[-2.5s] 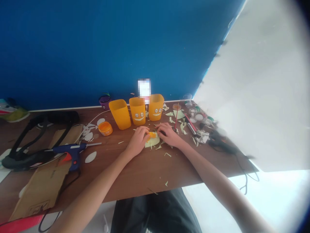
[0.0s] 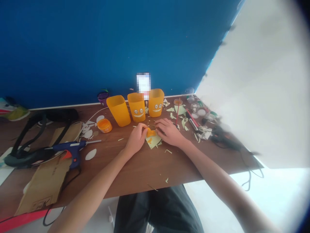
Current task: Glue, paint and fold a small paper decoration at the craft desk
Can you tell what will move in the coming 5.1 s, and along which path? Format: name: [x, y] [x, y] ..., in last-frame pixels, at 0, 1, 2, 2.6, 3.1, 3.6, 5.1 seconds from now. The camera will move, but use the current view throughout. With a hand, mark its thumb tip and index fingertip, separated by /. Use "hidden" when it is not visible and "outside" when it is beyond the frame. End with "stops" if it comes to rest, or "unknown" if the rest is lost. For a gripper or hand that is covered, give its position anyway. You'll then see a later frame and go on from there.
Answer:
pale yellow-green paper piece: [154, 141] [154, 141] [154, 136] [153, 132] [161, 129] [162, 127] [158, 132]
right hand: [157, 130]/[155, 131] [155, 130]/[155, 132] [156, 129]/[157, 130] [162, 122]/[163, 125] [168, 118]/[168, 120] [170, 116]/[171, 118] [166, 120]/[167, 122]

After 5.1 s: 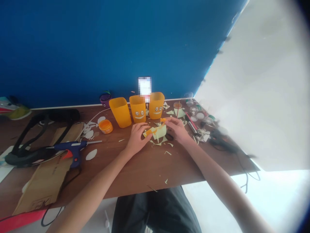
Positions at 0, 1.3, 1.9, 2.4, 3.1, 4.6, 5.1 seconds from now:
pale yellow-green paper piece: [159, 132] [154, 135] [153, 135] [154, 135] [152, 137] [155, 136] [157, 136]
left hand: [151, 135]/[151, 129] [150, 135]/[149, 138] [151, 135]/[151, 139] [152, 136]/[151, 139] [152, 136]/[152, 140] [150, 135]/[148, 138] [151, 136]/[151, 138]
right hand: [166, 122]/[167, 124] [160, 129]/[158, 128] [157, 131]/[155, 129] [159, 129]/[158, 131] [156, 133]/[155, 133] [165, 124]/[165, 128] [163, 126]/[163, 128]

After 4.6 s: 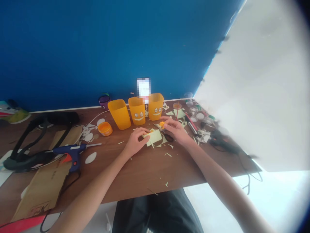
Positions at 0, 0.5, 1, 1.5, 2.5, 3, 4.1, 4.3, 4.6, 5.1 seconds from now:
left hand: [149, 136]/[148, 140] [151, 137]/[151, 140] [151, 137]/[152, 128] [153, 138]/[154, 134] [148, 134]/[148, 136] [151, 136]/[151, 135] [150, 135]/[150, 138] [149, 135]/[149, 137] [150, 136]/[150, 137] [151, 137]/[151, 139]
right hand: [165, 125]/[165, 129] [163, 127]/[163, 129] [161, 128]/[162, 131] [154, 135]/[154, 137] [161, 127]/[161, 130] [159, 129]/[158, 131] [157, 132]/[159, 136] [158, 131]/[159, 133] [154, 138]/[153, 136] [154, 138]/[153, 139]

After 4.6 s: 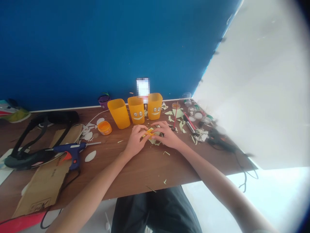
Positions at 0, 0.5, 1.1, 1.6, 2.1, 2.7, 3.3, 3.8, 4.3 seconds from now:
right hand: [152, 136]/[151, 135] [152, 136]/[152, 137] [154, 135]/[155, 139] [157, 132]/[158, 135] [156, 131]/[155, 133] [154, 135]/[153, 139] [154, 135]/[154, 139] [155, 133]/[155, 135] [153, 135]/[152, 136]

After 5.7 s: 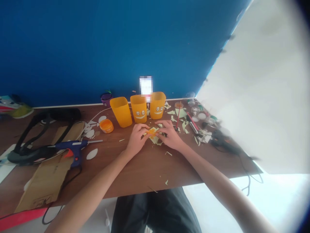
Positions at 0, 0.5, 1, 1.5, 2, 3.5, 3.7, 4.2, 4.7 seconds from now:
orange painted paper strip: [152, 132] [151, 131] [152, 133] [153, 136] hidden [156, 138] [156, 138] [155, 137] [154, 136]
left hand: [151, 134]/[150, 135] [150, 133]/[150, 134] [152, 135]/[151, 135] [152, 137]/[153, 138] [150, 137]/[155, 138] [151, 137]/[156, 134] stops
right hand: [156, 133]/[156, 136] [156, 133]/[156, 134] [155, 135]/[153, 135] [154, 136]/[154, 141] [153, 137]/[155, 143] stops

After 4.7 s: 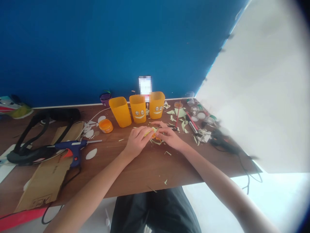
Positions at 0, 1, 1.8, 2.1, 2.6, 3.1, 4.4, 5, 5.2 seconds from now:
orange painted paper strip: [153, 136] [156, 136] [153, 136] [150, 131] [150, 131] [148, 131] [147, 128] stops
left hand: [151, 137]/[155, 132] [151, 136]/[156, 132] [152, 137]/[153, 134] [150, 135]/[152, 136] [149, 134]/[150, 139] [143, 130]/[144, 136] [146, 131]/[148, 131] stops
right hand: [155, 134]/[156, 141] [157, 133]/[159, 140] [155, 134]/[157, 140] [155, 134]/[157, 139] [156, 133]/[156, 136] [164, 125]/[162, 127] [158, 130]/[160, 133] [157, 131]/[157, 131] [162, 130]/[157, 129]

